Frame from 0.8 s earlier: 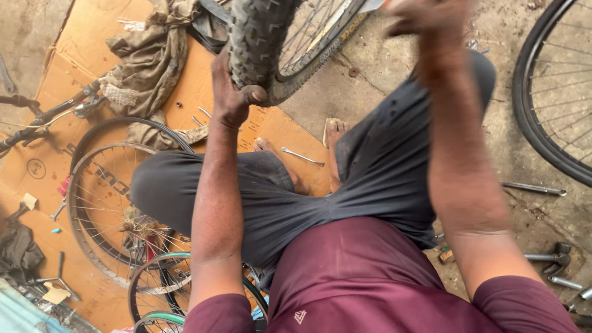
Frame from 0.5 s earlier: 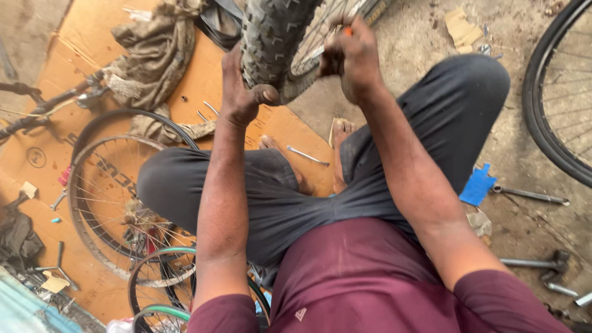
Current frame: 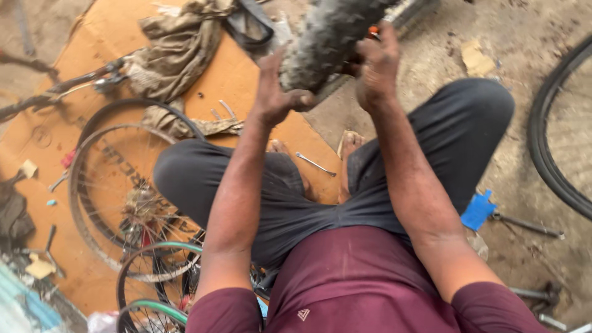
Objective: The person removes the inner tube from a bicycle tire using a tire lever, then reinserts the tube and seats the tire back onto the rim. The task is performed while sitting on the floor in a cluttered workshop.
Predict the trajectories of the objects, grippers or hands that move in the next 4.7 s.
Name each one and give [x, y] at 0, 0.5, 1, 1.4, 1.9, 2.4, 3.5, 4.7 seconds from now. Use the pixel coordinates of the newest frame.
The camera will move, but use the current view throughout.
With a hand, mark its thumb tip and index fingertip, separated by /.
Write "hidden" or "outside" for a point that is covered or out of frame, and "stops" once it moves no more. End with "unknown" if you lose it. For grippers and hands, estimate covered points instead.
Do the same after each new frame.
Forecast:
bicycle wheel with fat knobby tire: [344, 35] [340, 40] [336, 38] [347, 35] [358, 25] outside [342, 33] [348, 42]
orange-handled tire lever: [374, 31] hidden hidden hidden hidden hidden [353, 47] [345, 42]
left hand: [314, 100]/[305, 48] [317, 105]/[307, 54] [313, 104]/[305, 50] [317, 99]/[304, 54] [321, 94]/[312, 52] [294, 88]/[281, 47] [297, 106]/[279, 71] [307, 92]/[306, 51]
right hand: [358, 44]/[359, 23] [346, 40]/[349, 26] [343, 41]/[345, 33] [351, 42]/[351, 33] [352, 34]/[352, 28] [325, 30]/[320, 8] [355, 53]/[356, 30] [350, 40]/[350, 22]

